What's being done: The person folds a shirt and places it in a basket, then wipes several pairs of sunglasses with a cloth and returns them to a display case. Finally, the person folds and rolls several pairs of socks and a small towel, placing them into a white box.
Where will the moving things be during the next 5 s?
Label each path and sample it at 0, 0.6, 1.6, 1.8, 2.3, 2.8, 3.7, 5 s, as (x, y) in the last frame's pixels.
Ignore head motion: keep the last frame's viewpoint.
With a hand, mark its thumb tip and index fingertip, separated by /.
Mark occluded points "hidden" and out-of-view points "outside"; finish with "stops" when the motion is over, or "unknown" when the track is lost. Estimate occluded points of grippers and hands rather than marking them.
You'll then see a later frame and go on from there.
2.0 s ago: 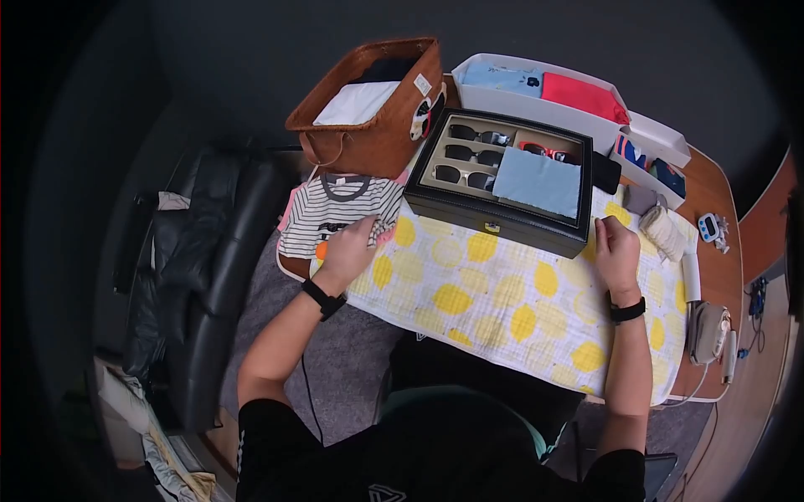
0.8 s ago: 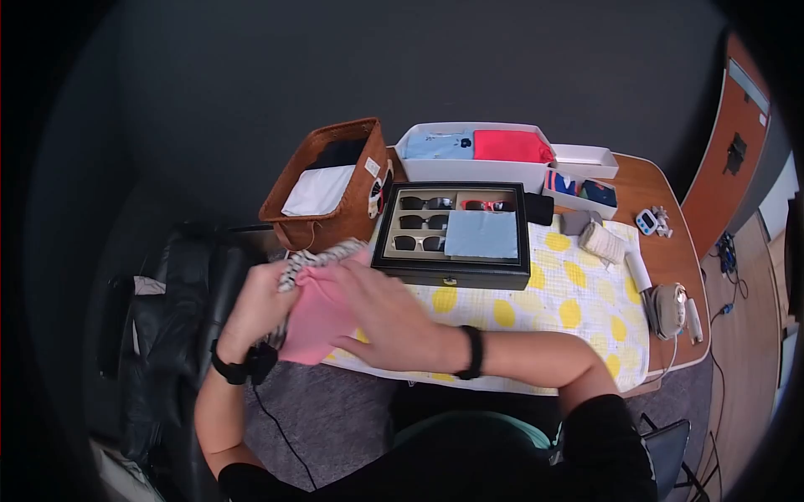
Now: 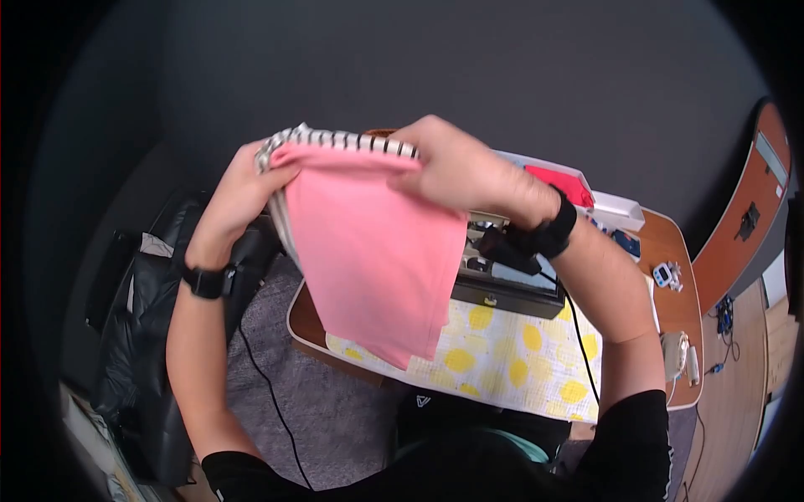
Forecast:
striped shirt and pink garment bundle: (368, 238) (338, 81) (380, 182) stops
black sunglasses display case: (513, 276) (513, 276) (513, 276) (513, 276) (513, 276) (507, 254) (503, 248) (503, 248)
cream ribbed socks: (624, 287) (624, 287) (624, 287) (624, 287) (624, 287) (624, 287) (635, 268) (627, 304)
left hand: (300, 167)/(308, 157) (314, 85)/(320, 78) (457, 269)/(459, 253) (470, 271)/(471, 253) (491, 303)/(509, 262) (427, 260)/(434, 258) (526, 298)/(537, 296) (623, 253)/(625, 251)
right hand: (403, 187)/(395, 179) (383, 68)/(372, 66) (568, 279)/(571, 260) (610, 252)/(611, 237) (539, 289)/(544, 270) (552, 282)/(555, 278) (634, 280)/(636, 283) (633, 328)/(644, 341)

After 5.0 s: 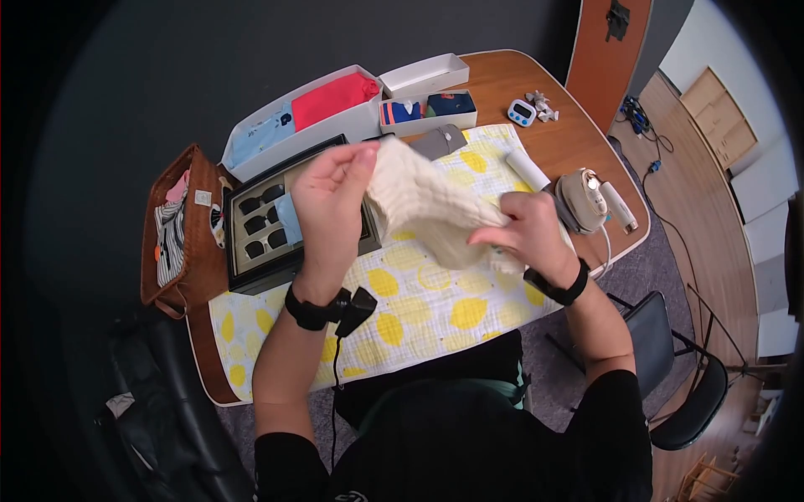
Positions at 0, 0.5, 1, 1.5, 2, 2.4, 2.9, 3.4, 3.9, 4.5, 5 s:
cream ribbed socks: (433, 207) (430, 167) (414, 216) stops
long gray stocking: (438, 142) (438, 142) (425, 146) (368, 161) (349, 165) (341, 180) (363, 211) (393, 206) (408, 185) (480, 241) (416, 263)
left hand: (366, 153)/(375, 144) (435, 215)/(429, 162) (426, 270)/(429, 245) (368, 179)/(349, 144) (312, 171)/(326, 152) (309, 167)/(326, 155) (326, 179)/(352, 173) (375, 228)/(368, 203) (278, 135)/(295, 132) (398, 274)/(386, 254) (352, 246)/(365, 211)
right hand: (475, 225)/(509, 229) (461, 183)/(446, 165) (439, 142)/(435, 133) (384, 152)/(380, 156) (380, 134)/(370, 127) (361, 135)/(354, 118) (375, 218)/(373, 174) (427, 169)/(416, 168) (431, 159)/(416, 140) (521, 240)/(519, 229) (464, 245)/(457, 191)

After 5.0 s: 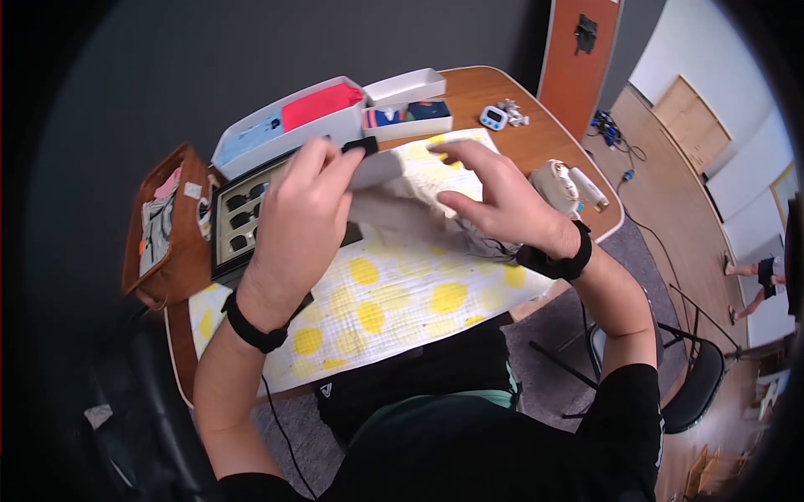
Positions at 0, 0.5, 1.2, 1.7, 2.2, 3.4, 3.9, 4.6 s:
long gray stocking: (400, 203) (375, 187) (221, 161) (272, 168) (271, 132) (307, 155) (306, 164) (311, 194)
left hand: (341, 190)/(355, 154) (317, 138)/(315, 107) (200, 34)/outside (239, 93)/(247, 84) (217, 62)/(239, 32) (280, 135)/(289, 105) (287, 146)/(287, 115) (306, 202)/(309, 176)
right hand: (443, 198)/(434, 150) (356, 134)/(348, 108) outside (263, 81)/(255, 58) (250, 34)/(246, 23) (280, 106)/(268, 89) (295, 125)/(276, 104) (328, 164)/(312, 166)

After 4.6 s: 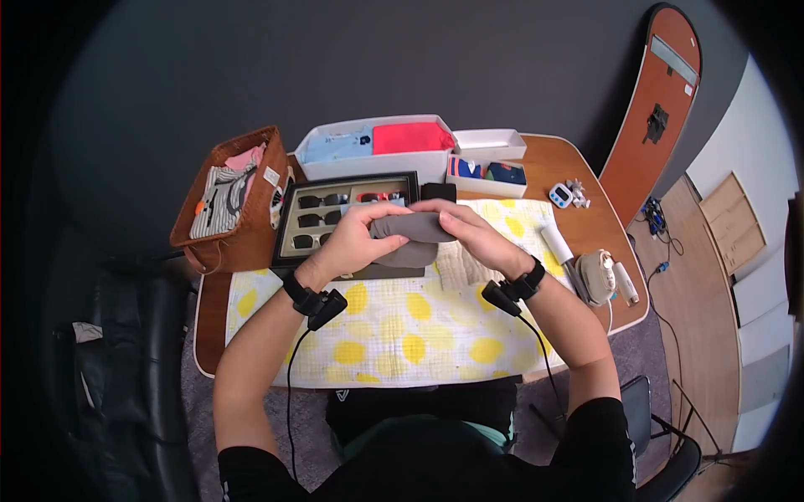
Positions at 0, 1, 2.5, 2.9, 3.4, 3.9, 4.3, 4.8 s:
long gray stocking: (410, 235) (244, 176) hidden hidden hidden hidden hidden hidden
black sock: (438, 192) (438, 192) (438, 192) (430, 195) (461, 228) (574, 177) (508, 264) (585, 263)
black sock: hidden hidden hidden hidden hidden (449, 286) (451, 308) (474, 268)
left hand: (403, 240)/(411, 218) (240, 188)/(241, 168) (232, 230)/(224, 238) (226, 214)/(222, 221) (441, 245)/(440, 220) (450, 233)/(451, 215) (458, 296)/(469, 281) (476, 254)/(465, 245)
right hand: (435, 217)/(416, 210) (425, 231)/(407, 189) (451, 204)/(448, 193) (439, 197)/(436, 192) (462, 212)/(469, 221) (590, 152)/(580, 169) (536, 207)/(547, 209) (565, 199)/(577, 204)

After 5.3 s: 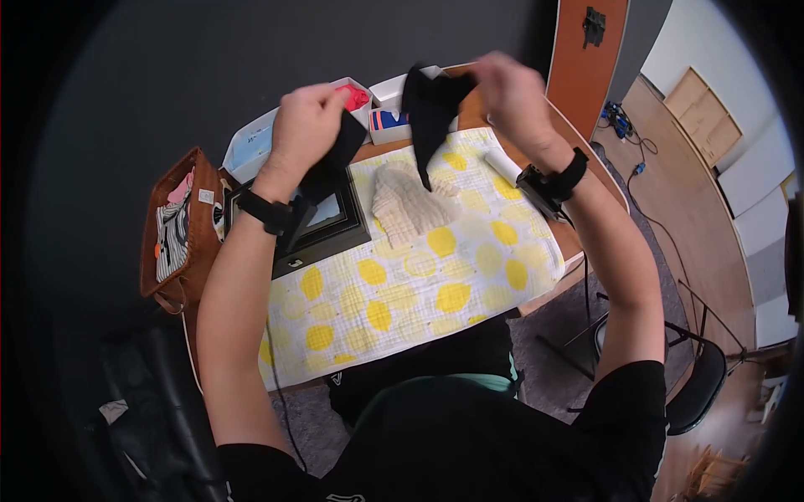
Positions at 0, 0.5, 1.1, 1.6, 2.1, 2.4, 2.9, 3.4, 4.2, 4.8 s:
black sock: (430, 110) (427, 108) (395, 190) stops
black sock: (337, 148) (371, 100) (379, 198) (374, 211) (374, 211) (374, 211) (374, 211) hidden hidden hidden
blue sock with orange stripes: (387, 120) (387, 120) (387, 120) (383, 121) (404, 71) (414, 90) (389, 130) (380, 174) stops
orange sock: hidden hidden hidden hidden (359, 119) (359, 119) (359, 119) (359, 119) (382, 115) (342, 82)
left hand: (346, 94)/(341, 109) (332, 71)/(352, 87) (422, 241)/(416, 206) (397, 282)/(400, 265) (385, 253)/(387, 241) (399, 239)/(401, 226) (380, 231)/(379, 205) (406, 213)/(399, 176) (426, 248)/(413, 210) (424, 247)/(412, 211)
right hand: (467, 78)/(472, 82) (436, 75)/(437, 88) (406, 110)/(401, 104) (387, 117)/(390, 113) (412, 67)/(415, 72) (417, 78)/(421, 87) (389, 84)/(395, 101) (408, 149)/(400, 151) (391, 101)/(391, 96) (383, 63)/(391, 64)

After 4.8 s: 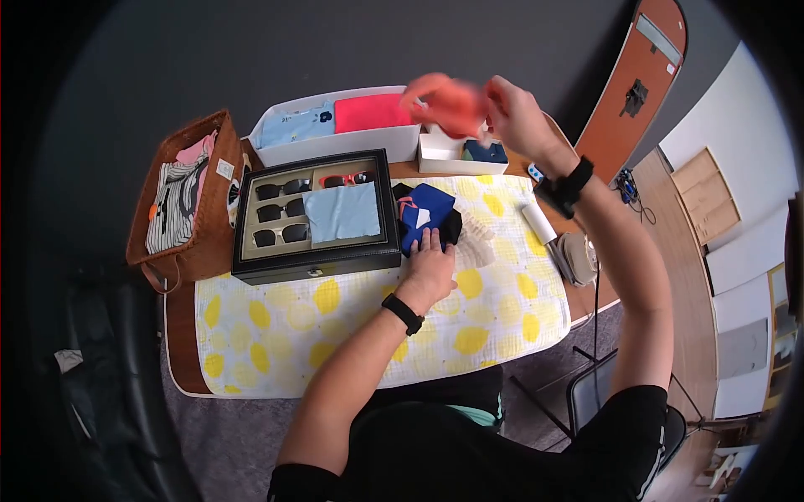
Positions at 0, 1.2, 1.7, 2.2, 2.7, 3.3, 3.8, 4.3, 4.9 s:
blue sock with orange stripes: (426, 215) (426, 215) (426, 215) (426, 215) (439, 256) (429, 248) (421, 241) stops
orange sock: (446, 104) (460, 221) (460, 221) (460, 221) (481, 228) (446, 203) (434, 211) stops
navy sock with green toe: (485, 152) (496, 109) (427, 243) (427, 243) (461, 216) (405, 192) (416, 181) stops
navy, green and mustard sock: hidden (485, 148) (468, 148) (463, 140) (497, 158) (478, 190) (469, 195) stops
left hand: (451, 285)/(447, 246) (455, 285)/(453, 244) (456, 285)/(451, 250) (454, 288)/(450, 251) (457, 231)/(450, 218) (451, 246)/(451, 193) (433, 280)/(433, 247) (332, 282)/(330, 287) (306, 261)/(308, 260)
right hand: (482, 97)/(486, 100) (507, 91)/(506, 106) (464, 155)/(473, 154) (463, 142)/(472, 138) (509, 140)/(510, 141) (469, 239)/(465, 203) (481, 222)/(495, 183) (455, 242)/(456, 241) (453, 247)/(455, 248)

